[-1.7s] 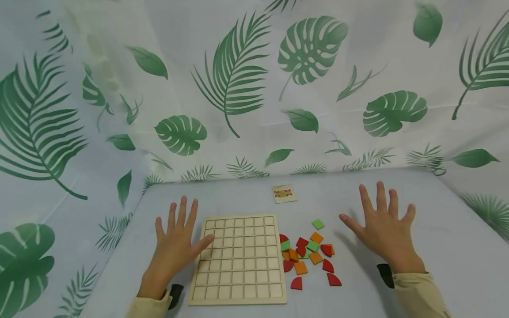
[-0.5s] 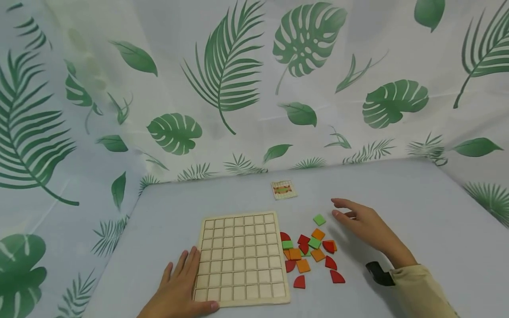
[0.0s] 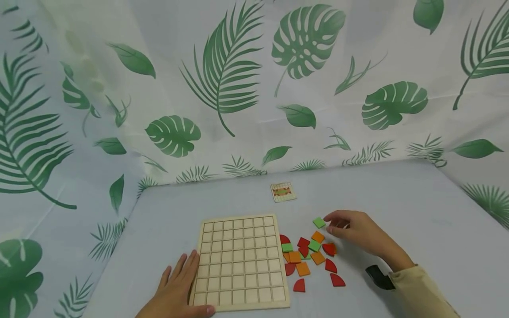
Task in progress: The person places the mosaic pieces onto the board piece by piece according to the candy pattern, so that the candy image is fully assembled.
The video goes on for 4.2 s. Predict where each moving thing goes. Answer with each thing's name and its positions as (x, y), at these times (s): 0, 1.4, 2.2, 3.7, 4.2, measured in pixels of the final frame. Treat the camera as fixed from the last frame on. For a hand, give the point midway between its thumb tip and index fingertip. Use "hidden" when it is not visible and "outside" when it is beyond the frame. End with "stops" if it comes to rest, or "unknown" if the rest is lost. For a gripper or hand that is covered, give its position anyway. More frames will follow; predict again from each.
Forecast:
red quarter-circle tile: (329, 250) (336, 236) (313, 231) (238, 223) (216, 227)
right hand: (333, 226) (340, 236) (319, 228) (251, 224) (227, 227)

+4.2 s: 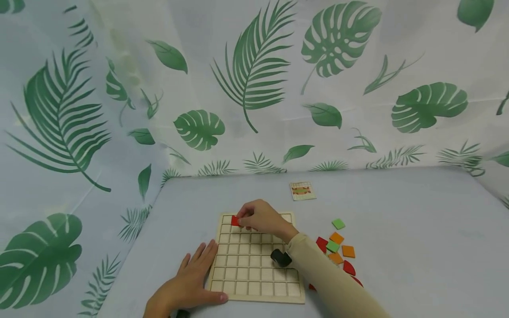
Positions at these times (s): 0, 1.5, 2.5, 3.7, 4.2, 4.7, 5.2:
red quarter-circle tile: (235, 221) (223, 238) stops
right hand: (246, 221) (236, 236) (234, 224) (306, 196) (334, 201) (343, 217) (346, 224)

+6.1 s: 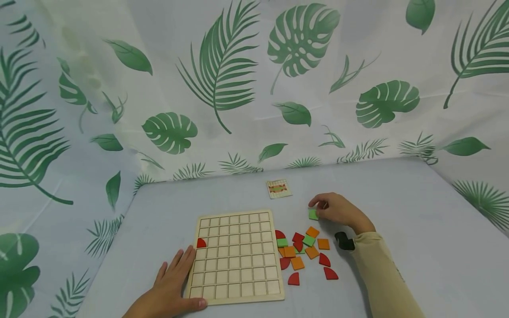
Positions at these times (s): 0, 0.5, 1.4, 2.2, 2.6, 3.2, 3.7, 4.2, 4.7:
green square tile: (313, 214) (305, 209) (274, 215) (239, 229) (227, 239) (202, 243) (199, 252) stops
right hand: (321, 211) (312, 206) (284, 212) (250, 226) (237, 236) (214, 241) (212, 248) stops

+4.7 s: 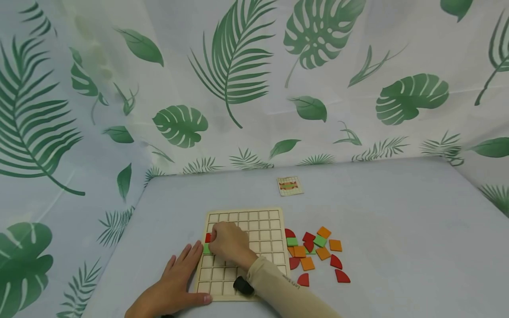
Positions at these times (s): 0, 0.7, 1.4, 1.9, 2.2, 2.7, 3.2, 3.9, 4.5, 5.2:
red quarter-circle tile: (309, 246) (309, 246) (309, 246) (309, 246) (309, 246) (309, 246) (309, 246) (307, 244) (309, 238) (303, 220)
right hand: (224, 244) (220, 245) (231, 236) (265, 224) (283, 216) (304, 217) (314, 232) (314, 243) (314, 237) (312, 220)

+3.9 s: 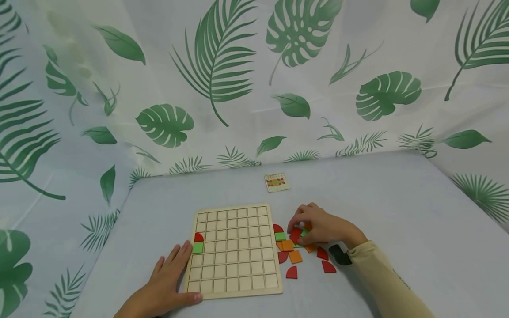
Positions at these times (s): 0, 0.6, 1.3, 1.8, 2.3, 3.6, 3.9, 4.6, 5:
red quarter-circle tile: (295, 238) (296, 232) (291, 215) (282, 215) (269, 222) (207, 244) (199, 249) (194, 260) (195, 260)
right hand: (302, 237) (302, 231) (299, 214) (292, 214) (279, 220) (219, 241) (213, 248) (213, 256) (214, 254)

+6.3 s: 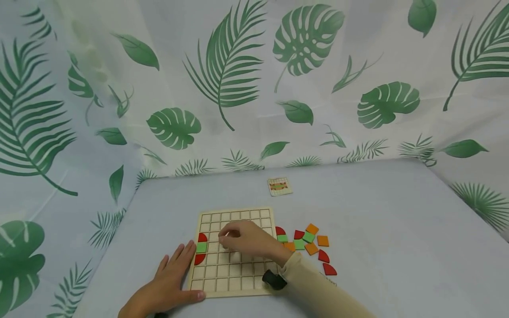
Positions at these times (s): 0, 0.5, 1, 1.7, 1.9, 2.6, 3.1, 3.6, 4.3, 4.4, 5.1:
red quarter-circle tile: (281, 231) (281, 231) (281, 231) (279, 231) (279, 231) (272, 223) (258, 227) (235, 225) (211, 231) (211, 234) (213, 236)
right hand: (228, 239) (266, 215) (283, 224) (288, 232) (287, 232) (279, 221) (269, 223) (247, 220) (222, 226) (221, 229) (223, 230)

